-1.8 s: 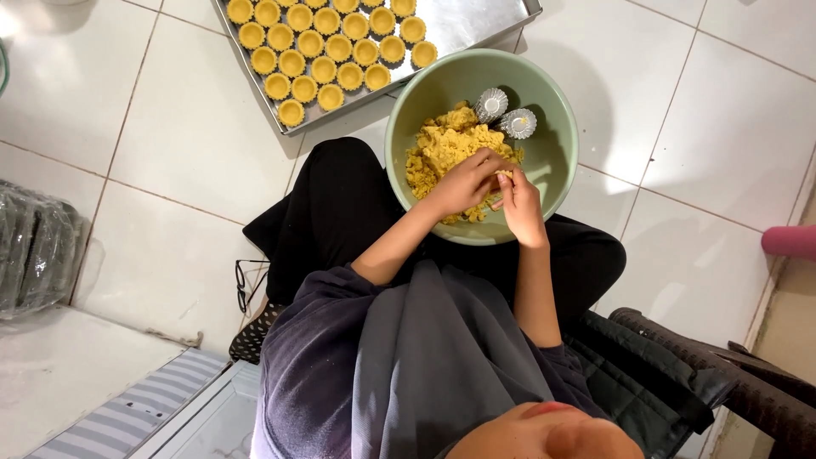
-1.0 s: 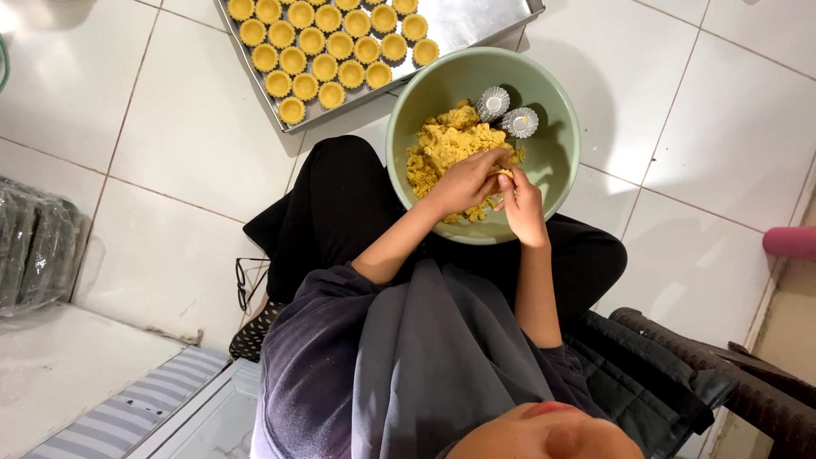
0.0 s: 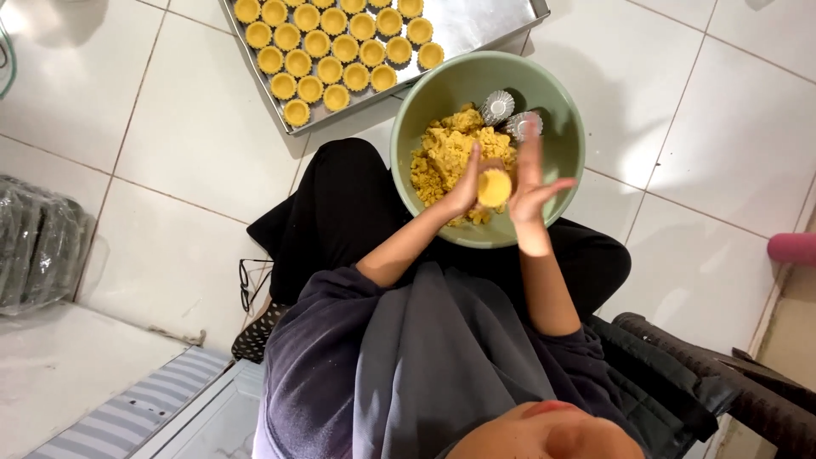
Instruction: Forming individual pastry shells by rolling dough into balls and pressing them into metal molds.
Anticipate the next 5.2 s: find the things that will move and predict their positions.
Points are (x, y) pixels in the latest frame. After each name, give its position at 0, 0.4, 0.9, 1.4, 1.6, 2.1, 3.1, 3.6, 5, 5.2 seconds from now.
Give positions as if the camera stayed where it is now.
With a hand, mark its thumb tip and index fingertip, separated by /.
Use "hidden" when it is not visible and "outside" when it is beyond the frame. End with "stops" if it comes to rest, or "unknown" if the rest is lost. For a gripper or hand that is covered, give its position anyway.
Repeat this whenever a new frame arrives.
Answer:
fluted metal mold lined with dough: (493, 187) (495, 178) (501, 173) (501, 174) (504, 177) (498, 164) (498, 166) (508, 172) (507, 167) (513, 165)
left hand: (477, 144)/(509, 170) (484, 146)/(503, 160) (475, 143)/(495, 151) (490, 148)/(509, 152) (482, 141)/(504, 150) (483, 144)/(504, 149) (483, 143)/(516, 155) (482, 145)/(504, 150) (511, 164)/(513, 155) (510, 162)/(522, 152)
right hand: (567, 188)/(530, 119) (571, 185)/(541, 114) (556, 192)/(532, 122) (569, 188)/(538, 119) (560, 195)/(531, 121) (566, 178)/(536, 109) (587, 190)/(555, 119) (569, 210)/(554, 127) (516, 169)/(516, 159) (519, 168)/(523, 155)

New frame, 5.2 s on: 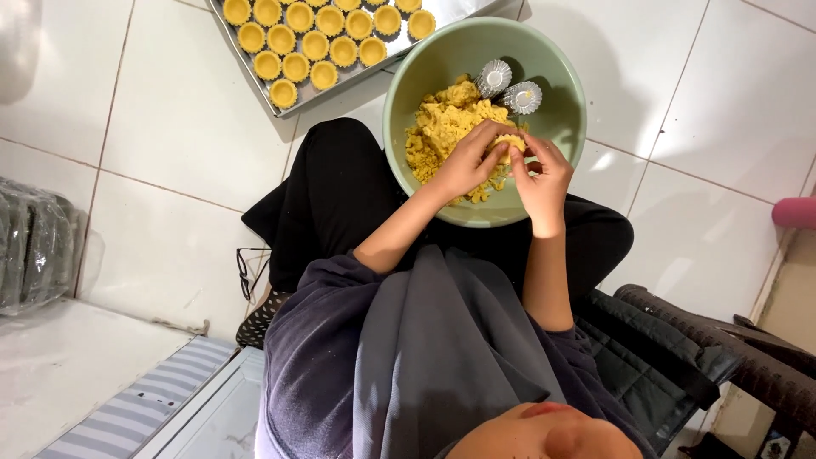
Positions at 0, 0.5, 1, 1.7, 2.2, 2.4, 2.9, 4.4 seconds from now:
fluted metal mold lined with dough: (509, 144) (507, 149) (511, 153) (512, 153) (512, 153) (510, 156) (509, 155) (482, 161)
left hand: (506, 141)/(518, 131) (506, 154)/(511, 139) (500, 154)/(515, 143) (502, 156)/(513, 143) (507, 159)/(516, 143) (506, 161)/(515, 147) (503, 158)/(516, 147) (462, 124)/(496, 156)
right hand: (515, 147)/(519, 134) (513, 149)/(516, 139) (510, 153)/(516, 143) (512, 155)/(519, 146) (517, 155)/(519, 147) (514, 156)/(517, 149) (510, 156)/(511, 147) (523, 164)/(497, 169)

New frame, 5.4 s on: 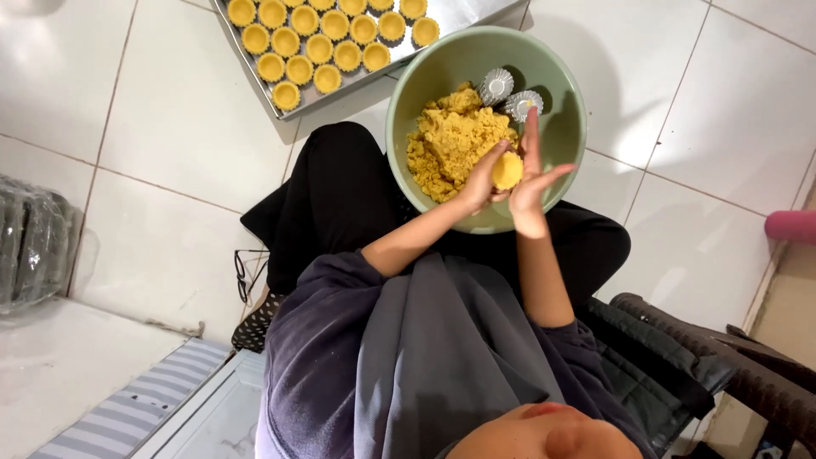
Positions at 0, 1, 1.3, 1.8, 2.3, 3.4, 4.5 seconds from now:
fluted metal mold lined with dough: (506, 170) (499, 165) (494, 154) (497, 153) (506, 156) (459, 139) hidden
left hand: (501, 138)/(517, 151) (485, 134)/(506, 143) (487, 133)/(500, 140) (477, 122)/(500, 128) (484, 126)/(503, 129) (404, 99)/(490, 100) (452, 147)/(451, 132)
right hand: (571, 170)/(536, 104) (574, 178)/(550, 107) (595, 159)/(576, 115) (571, 175)/(567, 114) (574, 161)/(545, 97) (465, 133)/(464, 125) outside

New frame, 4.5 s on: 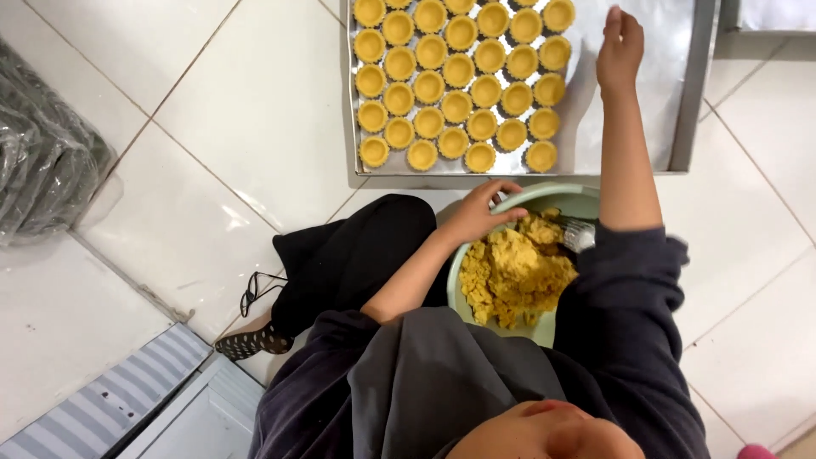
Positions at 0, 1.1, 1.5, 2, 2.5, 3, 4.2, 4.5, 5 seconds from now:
fluted metal tart mold: hidden (589, 178) (523, 189) (522, 195) (522, 210) (535, 216) stops
small lump of yellow dough: hidden hidden hidden hidden hidden (524, 268) (539, 243) (547, 249) (561, 261)
left hand: (523, 211)/(522, 194) (520, 176)/(518, 167) (521, 179)/(518, 182) (525, 184)/(519, 181) (532, 202)/(519, 190) (534, 195)/(524, 194) (529, 207)/(552, 207) (555, 224)/(563, 228) (548, 242)/(563, 214)
right hand: (613, 10)/(603, 20) (573, 169)/(580, 169) (553, 241)/(561, 240) (510, 259)/(530, 245) (485, 263)/(503, 249) (512, 275)/(514, 268) (575, 243)/(558, 233) (581, 246)/(590, 206) (626, 246)/(587, 245)

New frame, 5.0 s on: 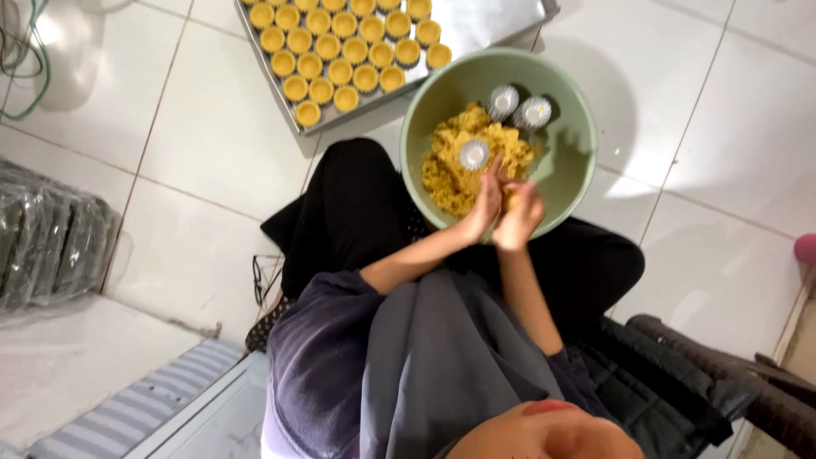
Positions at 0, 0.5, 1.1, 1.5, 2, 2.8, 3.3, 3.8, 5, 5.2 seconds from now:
fluted metal tart mold: (473, 154) (479, 165) (486, 169) (490, 170) (489, 173) (491, 174) (495, 174) (494, 178) (491, 184) (490, 184)
small lump of yellow dough: (507, 195) (518, 195) (485, 167) (490, 168) (489, 171) (491, 171) (495, 171) (494, 175) (491, 182) (490, 183)
left hand: (483, 171)/(502, 152) (477, 156)/(473, 154) (494, 163)/(498, 155) (491, 173)/(499, 153) (491, 168)/(493, 156) (487, 170)/(494, 156) (486, 178)/(497, 158) (490, 174)/(496, 164) stops
right hand: (564, 168)/(532, 178) (542, 176)/(516, 170) (508, 180)/(517, 135) (502, 171)/(509, 161) (487, 180)/(488, 170) (495, 176)/(497, 164) (495, 177)/(497, 167) (498, 176)/(495, 176) (497, 180)/(497, 179) (496, 179)/(500, 172)

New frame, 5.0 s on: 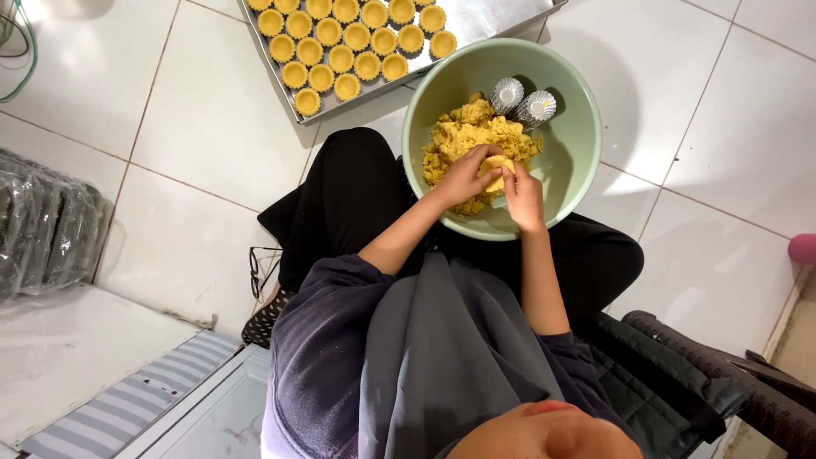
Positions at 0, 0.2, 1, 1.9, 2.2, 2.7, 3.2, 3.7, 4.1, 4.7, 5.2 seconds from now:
left hand: (495, 169)/(500, 157) (499, 171)/(504, 154) (496, 172)/(501, 153) (497, 170)/(502, 148) (499, 175)/(500, 143) (498, 171)/(499, 143) (499, 173)/(498, 143) (494, 171)/(496, 138) (494, 171)/(493, 133) stops

